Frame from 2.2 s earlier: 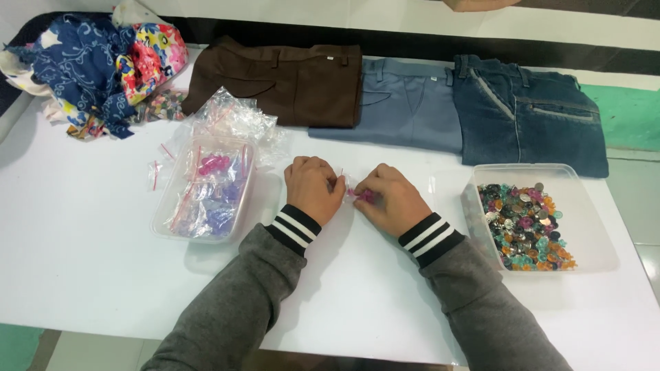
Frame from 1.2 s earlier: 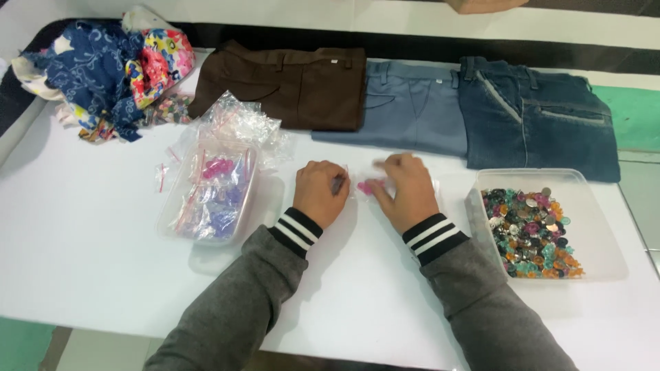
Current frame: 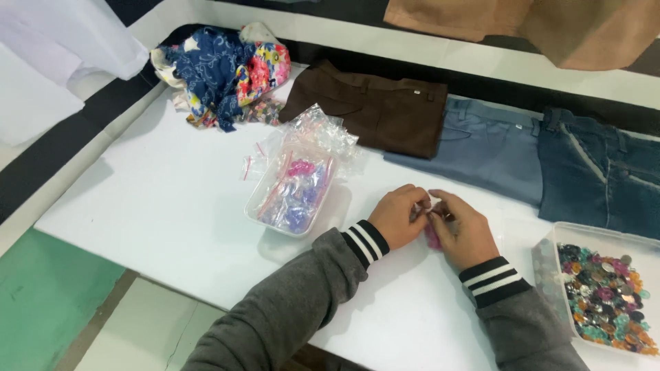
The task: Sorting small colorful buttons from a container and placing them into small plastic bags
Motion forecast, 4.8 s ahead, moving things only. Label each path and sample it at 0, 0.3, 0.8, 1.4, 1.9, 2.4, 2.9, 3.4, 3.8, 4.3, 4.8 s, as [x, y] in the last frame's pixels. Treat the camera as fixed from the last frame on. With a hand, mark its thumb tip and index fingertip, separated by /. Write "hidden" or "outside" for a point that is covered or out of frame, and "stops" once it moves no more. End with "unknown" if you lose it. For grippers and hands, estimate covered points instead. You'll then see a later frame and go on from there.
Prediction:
small clear zip bag of pink buttons: [432, 229] [432, 222] [430, 203] [429, 199] [351, 191] [295, 182] [300, 193] [294, 188] stops
left hand: [422, 216]/[427, 207] [428, 220]/[431, 186] [424, 215]/[425, 185] [424, 204]/[413, 179] [338, 183]/[330, 171] [290, 186]/[289, 172] [287, 197]/[289, 186] [410, 254]/[405, 234] [433, 248]/[440, 230] [532, 269]/[564, 253] [582, 268]/[607, 252]
right hand: [433, 216]/[430, 191] [440, 206]/[443, 194] [461, 201]/[466, 191] [458, 201]/[458, 201] [376, 203]/[392, 153] [303, 191]/[308, 190] [300, 209]/[313, 204] [425, 245]/[427, 223] [453, 258]/[446, 242] [593, 293]/[579, 277] [600, 274]/[599, 264]

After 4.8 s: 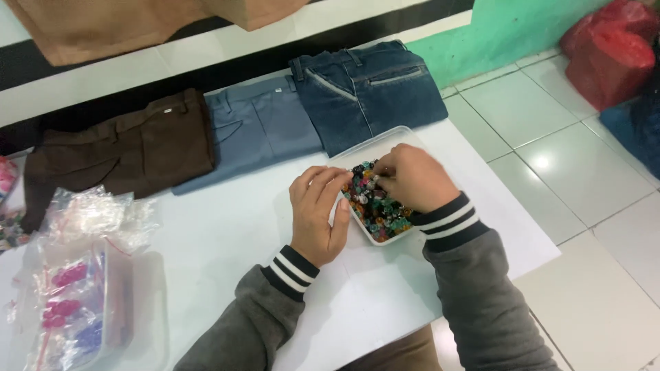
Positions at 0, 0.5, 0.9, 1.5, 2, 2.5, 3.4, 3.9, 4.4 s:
left hand: [342, 200]/[352, 174] [346, 200]/[357, 178] [347, 200]/[357, 181] [345, 199]/[357, 182] [345, 199]/[356, 185] [343, 198]/[354, 189] [342, 199]/[354, 194] [343, 199]/[354, 193] [360, 182]/[357, 157]
right hand: [379, 180]/[377, 173] [371, 204]/[366, 196] [363, 214]/[362, 198] [374, 196]/[364, 182] [376, 197]/[371, 189] [402, 164]/[397, 164] [389, 180]/[382, 178] [384, 180]/[379, 174] [367, 171]/[359, 155]

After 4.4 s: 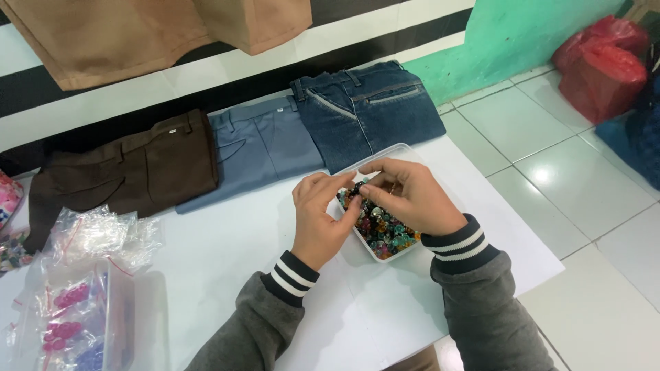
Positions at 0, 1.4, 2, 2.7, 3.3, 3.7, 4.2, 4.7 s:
pink button: hidden [355, 195] [348, 192] [334, 198] [258, 237] [240, 241] [237, 246] [236, 246]
pink button: hidden hidden [351, 190] [338, 197] [253, 242] [236, 245] [236, 245] [241, 240]
left hand: [358, 199]/[355, 176] [354, 201]/[358, 190] [344, 200]/[347, 188] [331, 202]/[334, 194] [257, 240]/[257, 233] [236, 248]/[239, 242] [234, 253]/[235, 242] [242, 250]/[241, 238]
right hand: [365, 189]/[357, 173] [366, 222]/[366, 213] [352, 197]/[346, 190] [344, 204]/[337, 195] [260, 247]/[255, 238] [247, 246]/[240, 240] [247, 247]/[241, 239] [261, 263]/[255, 235]

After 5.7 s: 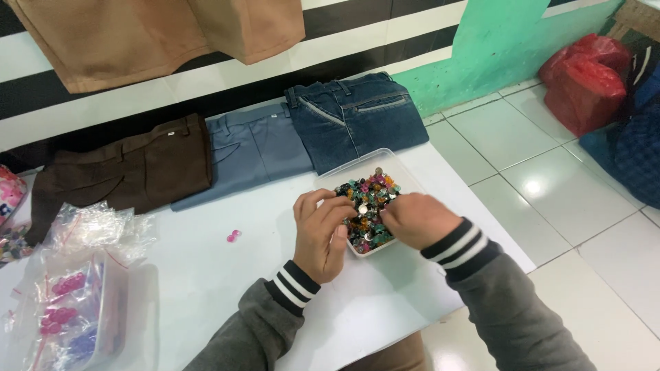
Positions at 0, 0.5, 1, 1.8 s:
left hand: [342, 226]/[356, 219] [328, 221]/[345, 203] [326, 223]/[341, 203] [327, 220]/[339, 206]
right hand: [383, 214]/[393, 233] [383, 199]/[366, 193] [372, 208]/[362, 207] [372, 193]/[365, 195]

